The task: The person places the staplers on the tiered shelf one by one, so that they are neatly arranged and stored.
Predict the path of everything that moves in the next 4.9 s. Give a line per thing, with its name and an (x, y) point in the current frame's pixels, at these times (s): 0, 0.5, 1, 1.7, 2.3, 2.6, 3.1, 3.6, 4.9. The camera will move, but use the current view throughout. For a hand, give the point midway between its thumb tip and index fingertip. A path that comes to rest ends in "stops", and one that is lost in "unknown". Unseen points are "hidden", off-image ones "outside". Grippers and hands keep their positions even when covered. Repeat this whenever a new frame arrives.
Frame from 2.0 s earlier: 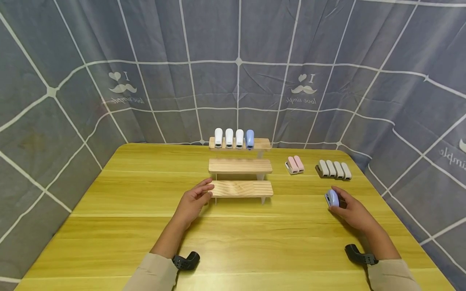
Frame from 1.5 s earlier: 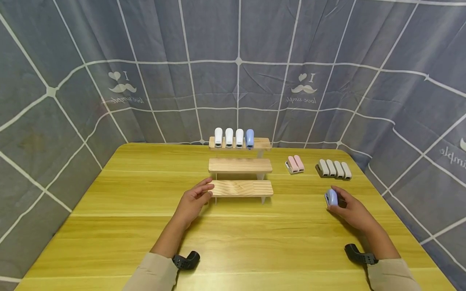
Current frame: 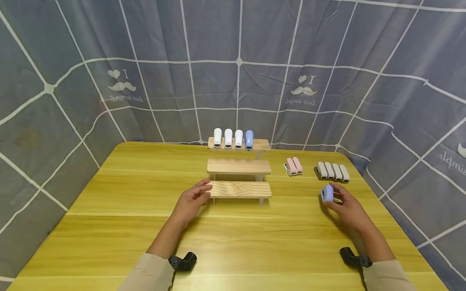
blue mini stapler: (328, 194) (316, 181) (301, 164) (282, 148) (272, 143) (266, 142) (261, 141) stops
right hand: (326, 192) (314, 179) (298, 162) (279, 147) (268, 142) (263, 141) (257, 140) stops

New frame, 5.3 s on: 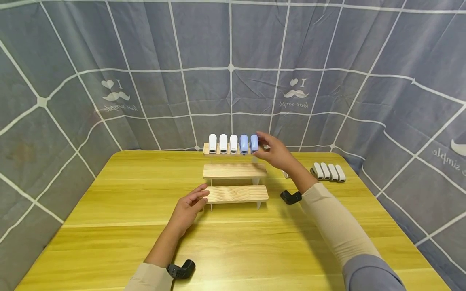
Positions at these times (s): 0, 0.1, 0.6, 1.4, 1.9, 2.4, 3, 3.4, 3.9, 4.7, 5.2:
right hand: (253, 142) (256, 143) (276, 151) (289, 165) (289, 167) (287, 168) (287, 169) (287, 170) (286, 170) (287, 170) (287, 165)

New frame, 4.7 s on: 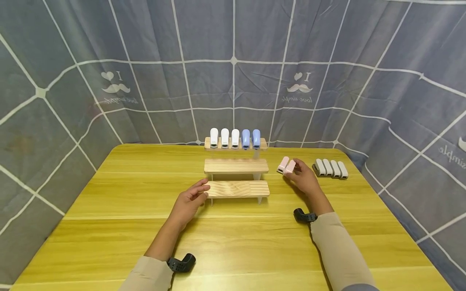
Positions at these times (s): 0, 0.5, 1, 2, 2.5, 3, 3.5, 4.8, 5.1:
pink mini stapler: (290, 167) (290, 163) (290, 157) (269, 155) (248, 160) (234, 162) (220, 164) (213, 163) (213, 162)
right hand: (288, 166) (289, 162) (288, 155) (266, 154) (244, 158) (229, 161) (214, 163) (209, 161) (208, 161)

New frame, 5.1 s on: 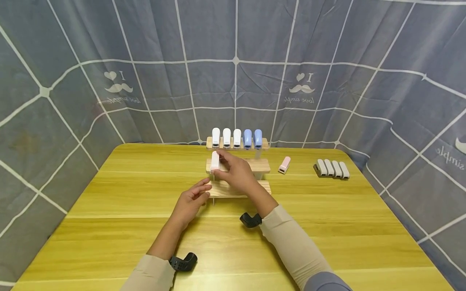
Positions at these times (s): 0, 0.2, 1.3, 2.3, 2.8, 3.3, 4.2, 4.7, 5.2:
right hand: (211, 160) (210, 161) (211, 161) (246, 166) (276, 164) (284, 163) stops

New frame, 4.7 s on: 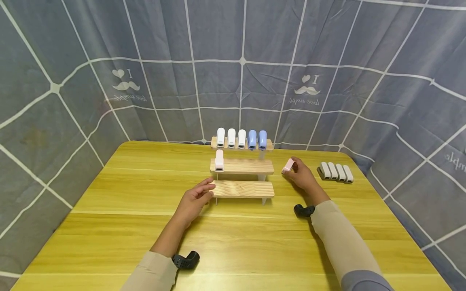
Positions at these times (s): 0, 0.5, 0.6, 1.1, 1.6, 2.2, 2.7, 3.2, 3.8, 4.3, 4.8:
pink mini stapler: (288, 166) (288, 166) (288, 166) (289, 163) (291, 156) (280, 154) (264, 159) (253, 165) (241, 167) (233, 164) (231, 163)
right hand: (286, 164) (286, 164) (286, 164) (287, 162) (288, 154) (278, 152) (262, 157) (249, 163) (236, 165) (228, 162) (226, 161)

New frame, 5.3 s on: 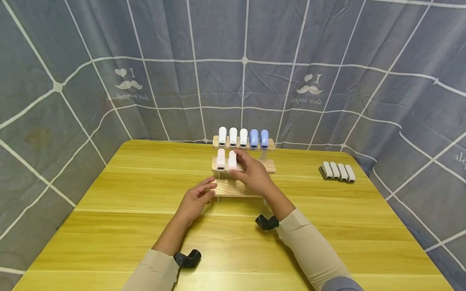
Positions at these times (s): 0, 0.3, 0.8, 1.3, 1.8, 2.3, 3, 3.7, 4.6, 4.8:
right hand: (227, 161) (227, 160) (227, 159) (227, 158) (228, 159) (234, 163) (272, 165) (326, 170) (350, 174) (347, 174)

